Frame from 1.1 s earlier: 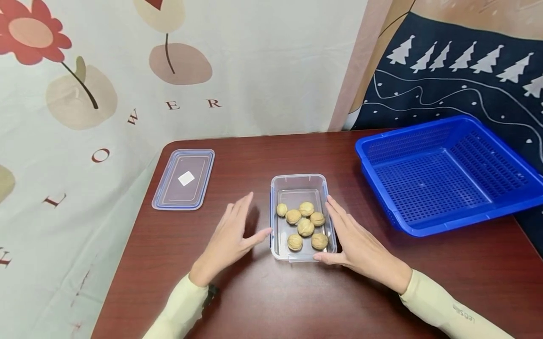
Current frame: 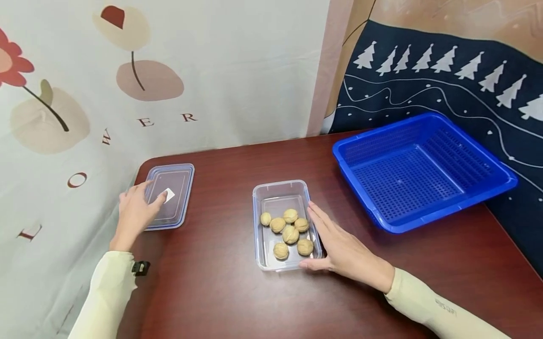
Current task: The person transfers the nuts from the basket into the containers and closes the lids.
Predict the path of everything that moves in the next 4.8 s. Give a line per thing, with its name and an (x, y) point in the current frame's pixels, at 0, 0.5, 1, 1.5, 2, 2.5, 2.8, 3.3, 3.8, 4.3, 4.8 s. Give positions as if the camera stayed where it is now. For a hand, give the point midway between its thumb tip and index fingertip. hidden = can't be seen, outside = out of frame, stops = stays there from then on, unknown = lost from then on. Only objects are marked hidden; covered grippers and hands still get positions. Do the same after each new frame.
clear plastic lid with blue rim: (166, 196) (165, 197) (164, 197) (168, 196) (176, 206) (188, 212) (193, 216) (204, 215) (217, 214) (233, 216) (251, 218)
left hand: (149, 187) (145, 193) (139, 194) (131, 203) (143, 207) (152, 212) (155, 214) (167, 215) (179, 214) (195, 214) (213, 214)
right hand: (296, 235) (296, 235) (296, 235) (295, 236) (297, 236) (295, 235) (296, 234) (297, 234) (299, 232) (305, 224) (304, 216)

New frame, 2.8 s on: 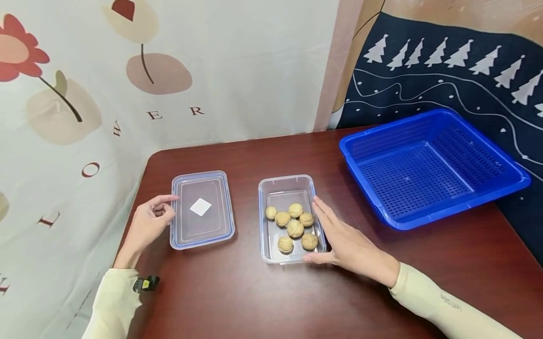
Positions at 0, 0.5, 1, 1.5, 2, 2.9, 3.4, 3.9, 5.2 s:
clear plastic lid with blue rim: (201, 208) (211, 207) (224, 207) (239, 209) (256, 211) (285, 215) (288, 204) (295, 186) (289, 216)
left hand: (165, 205) (176, 206) (188, 205) (203, 206) (220, 207) (246, 208) (246, 196) (246, 194) (259, 222)
right hand: (300, 228) (302, 228) (304, 226) (309, 219) (309, 211) (306, 206) (314, 192) (320, 191) (308, 225)

